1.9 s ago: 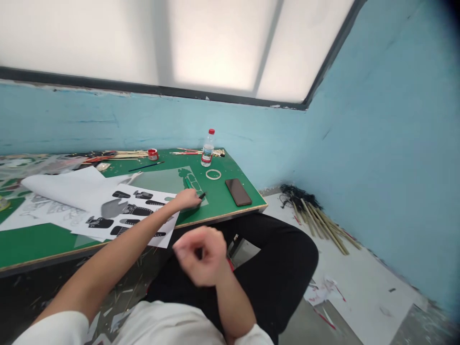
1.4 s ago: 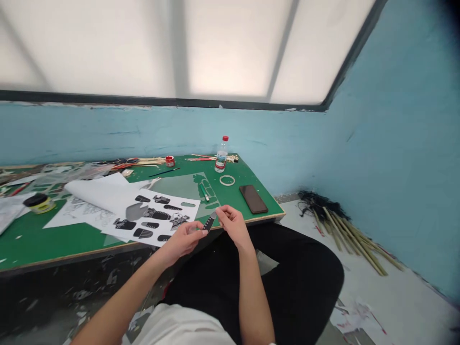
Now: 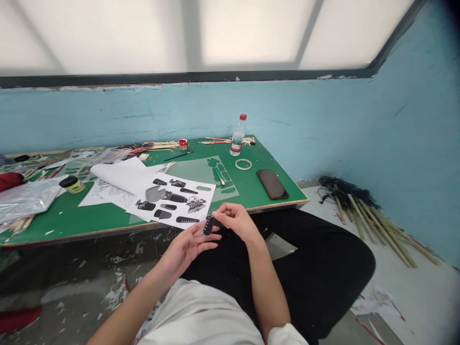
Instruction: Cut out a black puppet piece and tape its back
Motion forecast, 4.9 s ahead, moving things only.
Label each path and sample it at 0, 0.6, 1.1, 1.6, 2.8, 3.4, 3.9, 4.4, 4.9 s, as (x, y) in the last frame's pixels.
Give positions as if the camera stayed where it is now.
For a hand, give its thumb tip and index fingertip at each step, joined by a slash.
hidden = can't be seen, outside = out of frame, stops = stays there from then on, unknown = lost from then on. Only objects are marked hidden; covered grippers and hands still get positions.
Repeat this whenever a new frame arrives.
black paper puppet piece with white back: (208, 225) (204, 230) (203, 231) (202, 232) stops
right hand: (212, 213)/(218, 219) (206, 220)/(212, 224) (205, 221)/(212, 225) (203, 222)/(211, 227) stops

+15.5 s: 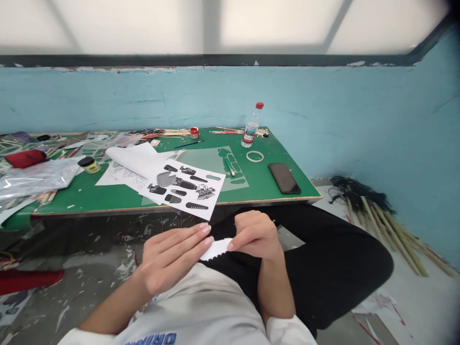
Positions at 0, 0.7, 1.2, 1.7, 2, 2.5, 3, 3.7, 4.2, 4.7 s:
black paper puppet piece with white back: (216, 249) (221, 257) (221, 259) (216, 261) (216, 261) (216, 262) (218, 261) (221, 254) (217, 249) (214, 244)
left hand: (198, 249)/(214, 242) (198, 263)/(209, 256) (204, 256)/(210, 253) (213, 268)/(218, 256) (211, 267)/(217, 256) (211, 268)/(217, 252) (210, 269)/(219, 249) (211, 261)/(220, 258) (213, 250)/(223, 264) (215, 235)/(223, 249)
right hand: (228, 250)/(227, 252) (239, 260)/(234, 263) (240, 265)/(235, 267) (236, 275)/(235, 270) (235, 274)/(235, 271) (235, 276)/(235, 273) (239, 277)/(236, 275) (227, 256)/(237, 258) (220, 244)/(234, 254) (217, 230)/(230, 247)

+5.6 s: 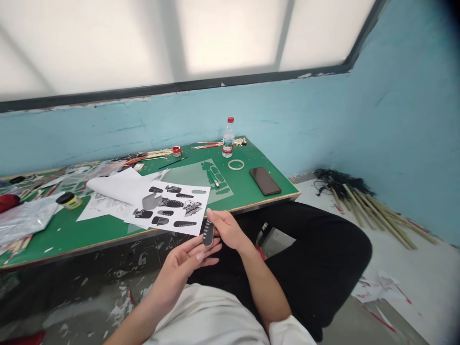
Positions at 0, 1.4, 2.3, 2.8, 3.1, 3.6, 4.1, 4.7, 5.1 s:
black paper puppet piece with white back: (208, 234) (192, 256) (196, 258) (192, 255) (189, 261) (190, 267) (191, 264) stops
left hand: (204, 248)/(212, 234) (191, 241)/(185, 259) (183, 245)/(192, 253) (183, 246)/(180, 255) (180, 248)/(177, 262) (175, 249)/(178, 270) (172, 248)/(173, 271) (171, 248)/(173, 270) (186, 261)/(196, 266)
right hand: (207, 210)/(215, 227) (194, 265)/(208, 272) (200, 260)/(205, 277) (192, 251)/(191, 286) (193, 254)/(195, 290) (194, 261)/(199, 295) (199, 246)/(203, 293) (197, 254)/(202, 294) (197, 255)/(202, 288)

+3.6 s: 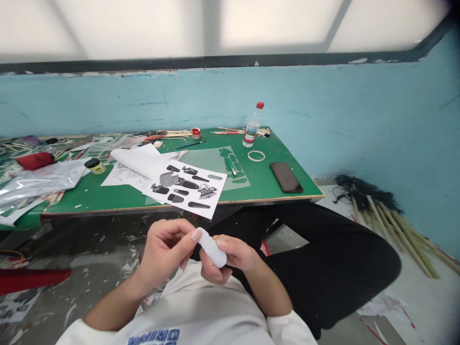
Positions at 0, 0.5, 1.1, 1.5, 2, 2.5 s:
black paper puppet piece with white back: (211, 247) (212, 245) (211, 245) (211, 242) (208, 233) (208, 235)
left hand: (199, 228)/(199, 248) (195, 225)/(193, 247) (194, 226)/(193, 246) (208, 240)/(215, 248) (206, 229)/(213, 246) (208, 229)/(213, 246)
right hand: (217, 242)/(217, 275) (223, 229)/(220, 273) (221, 237)/(221, 274) (220, 237)/(219, 269) (220, 230)/(214, 263) (218, 232)/(217, 256)

